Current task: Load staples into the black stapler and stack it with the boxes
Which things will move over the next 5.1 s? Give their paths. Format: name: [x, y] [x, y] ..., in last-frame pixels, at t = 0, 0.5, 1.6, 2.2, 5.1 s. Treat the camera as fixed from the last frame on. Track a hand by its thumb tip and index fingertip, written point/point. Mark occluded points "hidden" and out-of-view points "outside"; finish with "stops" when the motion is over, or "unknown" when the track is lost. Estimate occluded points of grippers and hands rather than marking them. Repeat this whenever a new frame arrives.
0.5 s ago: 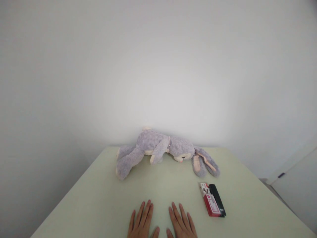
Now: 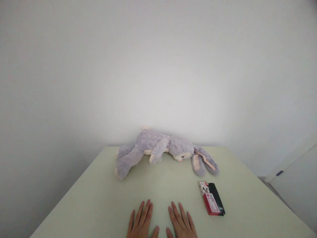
black stapler: [217, 198] [216, 197] [166, 212] [175, 212] [165, 213]
small white box with stapler picture: [204, 187] [204, 187] [154, 201] [154, 201] [155, 193]
red-bordered staple box: [212, 203] [212, 203] [153, 217] [151, 218] [121, 215]
left hand: [153, 226]/[152, 205] [199, 216]/[198, 208] [154, 216]/[148, 202] [153, 214]/[148, 202] outside/[156, 219]
right hand: [171, 226]/[168, 207] [219, 202]/[218, 194] [166, 212]/[168, 212] [174, 212]/[177, 215] [169, 205]/[168, 203]

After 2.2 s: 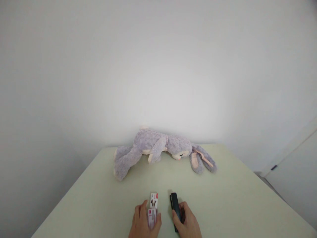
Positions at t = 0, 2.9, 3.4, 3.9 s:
black stapler: [175, 210] [165, 211] [171, 212] [171, 212]
small white box with stapler picture: [154, 200] [155, 192] stops
red-bordered staple box: [152, 218] [120, 216] stops
white and red staple box with sliding tray: hidden [158, 233] [158, 233] [166, 232]
left hand: [153, 213]/[148, 201] outside/[156, 218] outside/[153, 231] outside/[154, 228]
right hand: [174, 210]/[177, 213] [169, 204]/[168, 202] [188, 214]/[187, 224] [170, 228]/[176, 233]

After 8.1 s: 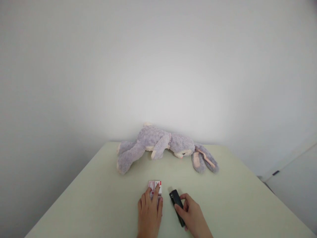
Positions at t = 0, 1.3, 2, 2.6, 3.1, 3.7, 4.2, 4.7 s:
black stapler: [178, 207] [122, 197] [122, 200] stops
small white box with stapler picture: [158, 186] [117, 190] stops
red-bordered staple box: [152, 186] [111, 191] stops
left hand: [158, 199]/[159, 185] [135, 211]/[138, 197] [157, 214]/[157, 196] stops
right hand: [177, 204]/[178, 202] [164, 206]/[163, 194] [167, 213]/[169, 196] unknown

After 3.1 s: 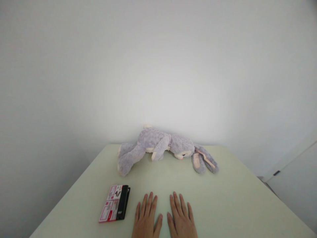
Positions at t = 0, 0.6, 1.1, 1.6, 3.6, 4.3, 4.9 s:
black stapler: [123, 202] [123, 202] [123, 202] [123, 202] [157, 198] [166, 194] [173, 193]
left hand: [158, 215]/[158, 197] [158, 215]/[158, 197] [157, 215]/[158, 198] [158, 215]/[158, 198] [154, 225]/[157, 208] [161, 218]/[161, 201] [127, 213]/[127, 200]
right hand: [168, 214]/[170, 197] [168, 214]/[170, 197] [168, 214]/[170, 197] [168, 214]/[170, 197] [164, 202]/[153, 193] [169, 187]/[169, 181] [207, 205]/[205, 202]

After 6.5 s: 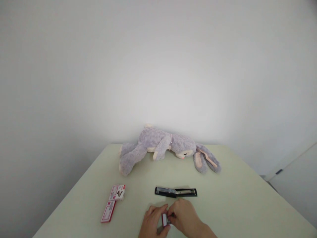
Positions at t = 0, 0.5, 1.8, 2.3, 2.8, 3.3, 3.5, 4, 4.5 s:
black stapler: [176, 192] [176, 192] [179, 204] [179, 205] [180, 206] [169, 206] [167, 209] [180, 198] [171, 205]
white and red staple box with sliding tray: [167, 219] [169, 219] [176, 222] [176, 222] [176, 222] [176, 222] [176, 222] [169, 218] [164, 215]
left hand: [165, 229]/[168, 206] [166, 230]/[168, 207] [168, 216]/[167, 207] [168, 218]/[167, 208] [168, 217]/[167, 207] [169, 217]/[167, 206] [165, 215]/[164, 206] [172, 231]/[184, 223] [163, 229]/[168, 202]
right hand: [174, 218]/[168, 220] [177, 216]/[174, 216] [173, 209]/[169, 209] [176, 210]/[172, 206] [189, 214]/[190, 218] [171, 213]/[173, 206] [171, 216]/[169, 209] [176, 195]/[177, 192] [172, 203]/[169, 196]

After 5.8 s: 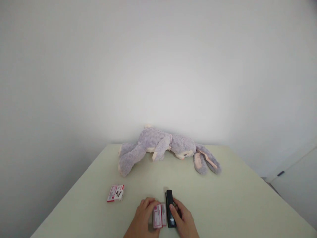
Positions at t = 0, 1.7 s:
red-bordered staple box: [112, 193] [132, 224]
left hand: [155, 229]/[162, 205] [124, 237]/[131, 214]

